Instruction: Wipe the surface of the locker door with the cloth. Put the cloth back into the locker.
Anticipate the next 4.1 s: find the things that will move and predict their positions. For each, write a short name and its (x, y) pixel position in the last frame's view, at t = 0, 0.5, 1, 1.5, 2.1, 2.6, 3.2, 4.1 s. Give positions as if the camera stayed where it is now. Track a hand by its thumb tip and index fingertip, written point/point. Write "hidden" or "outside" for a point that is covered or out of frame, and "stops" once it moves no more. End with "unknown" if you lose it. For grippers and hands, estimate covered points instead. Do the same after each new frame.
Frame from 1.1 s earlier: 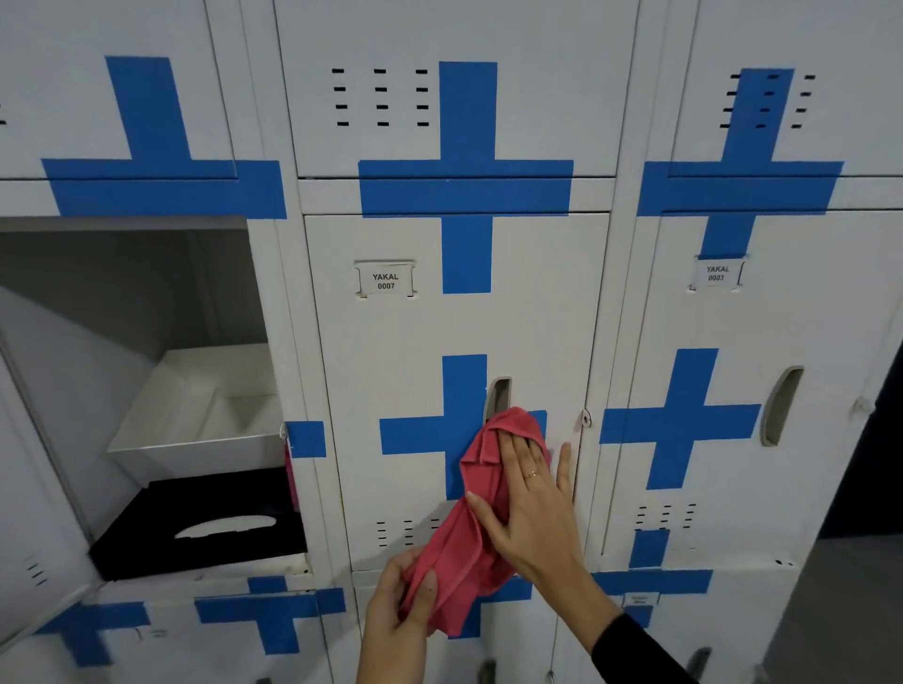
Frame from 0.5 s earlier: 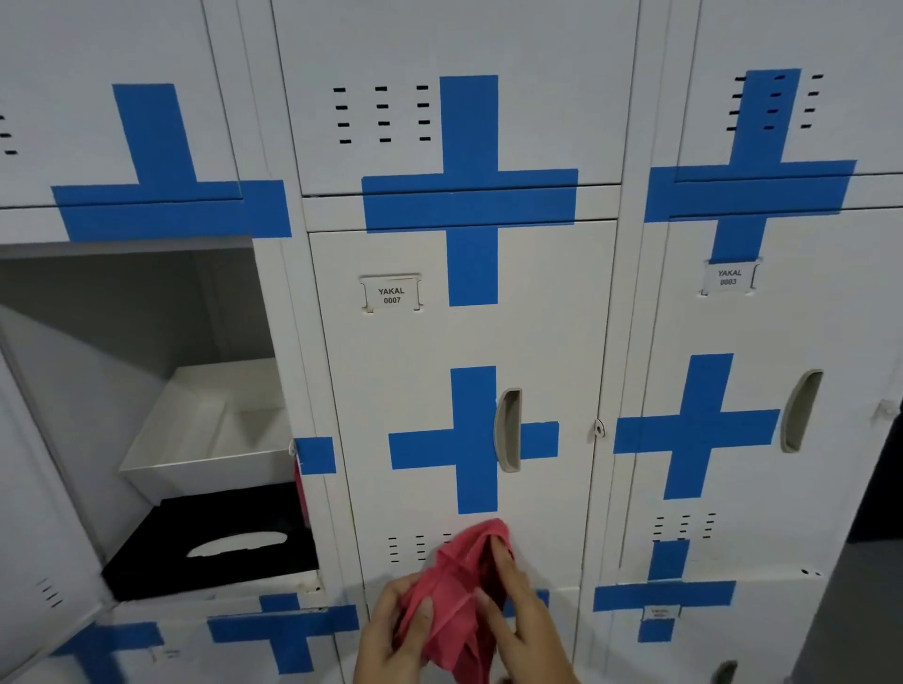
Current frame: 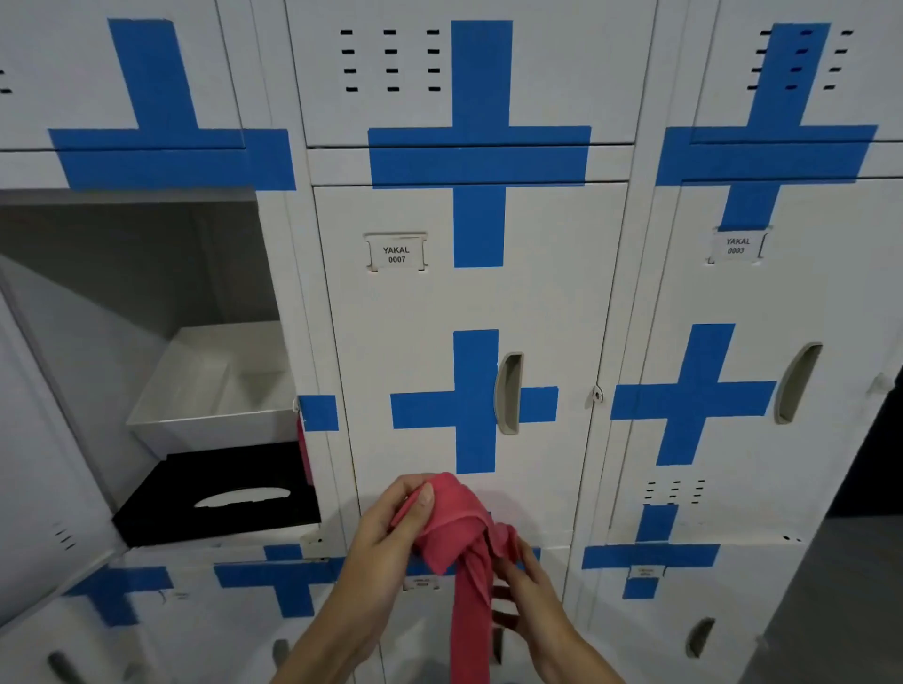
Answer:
red cloth: (463, 543) (465, 572) (469, 578) (477, 620) (487, 491) (496, 521) (582, 527) (519, 662)
left hand: (434, 489)/(454, 482) (399, 465)/(415, 467) (410, 518)/(387, 498) (392, 666)/(387, 664) (428, 527)/(456, 538) (415, 534)/(423, 529) (476, 593)/(489, 615) (448, 662)/outside
right hand: (484, 548)/(497, 531) (508, 551)/(504, 546) (566, 512)/(547, 530) (489, 535)/(491, 480) (509, 463)/(473, 389) (565, 469)/(528, 403) (547, 465)/(530, 423) (617, 609)/(580, 532)

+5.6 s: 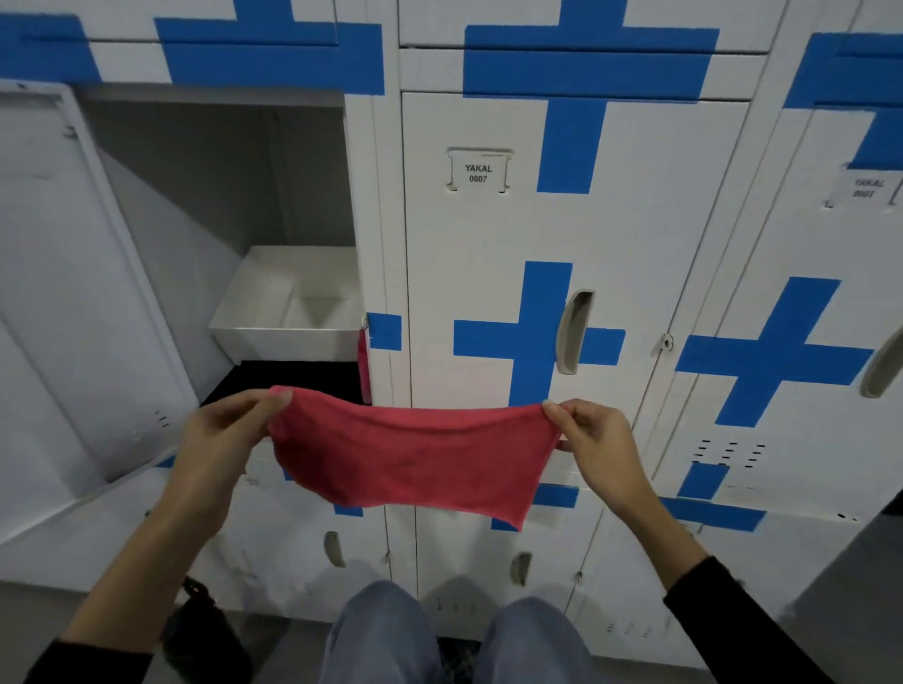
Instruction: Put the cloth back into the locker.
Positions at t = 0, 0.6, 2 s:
red cloth: (416, 454) (308, 457) (284, 430)
left hand: (289, 394)/(301, 397) (177, 405)/(183, 407) (246, 415)/(237, 392)
right hand: (548, 402)/(538, 422) (424, 422)/(429, 426) (346, 437)/(341, 396)

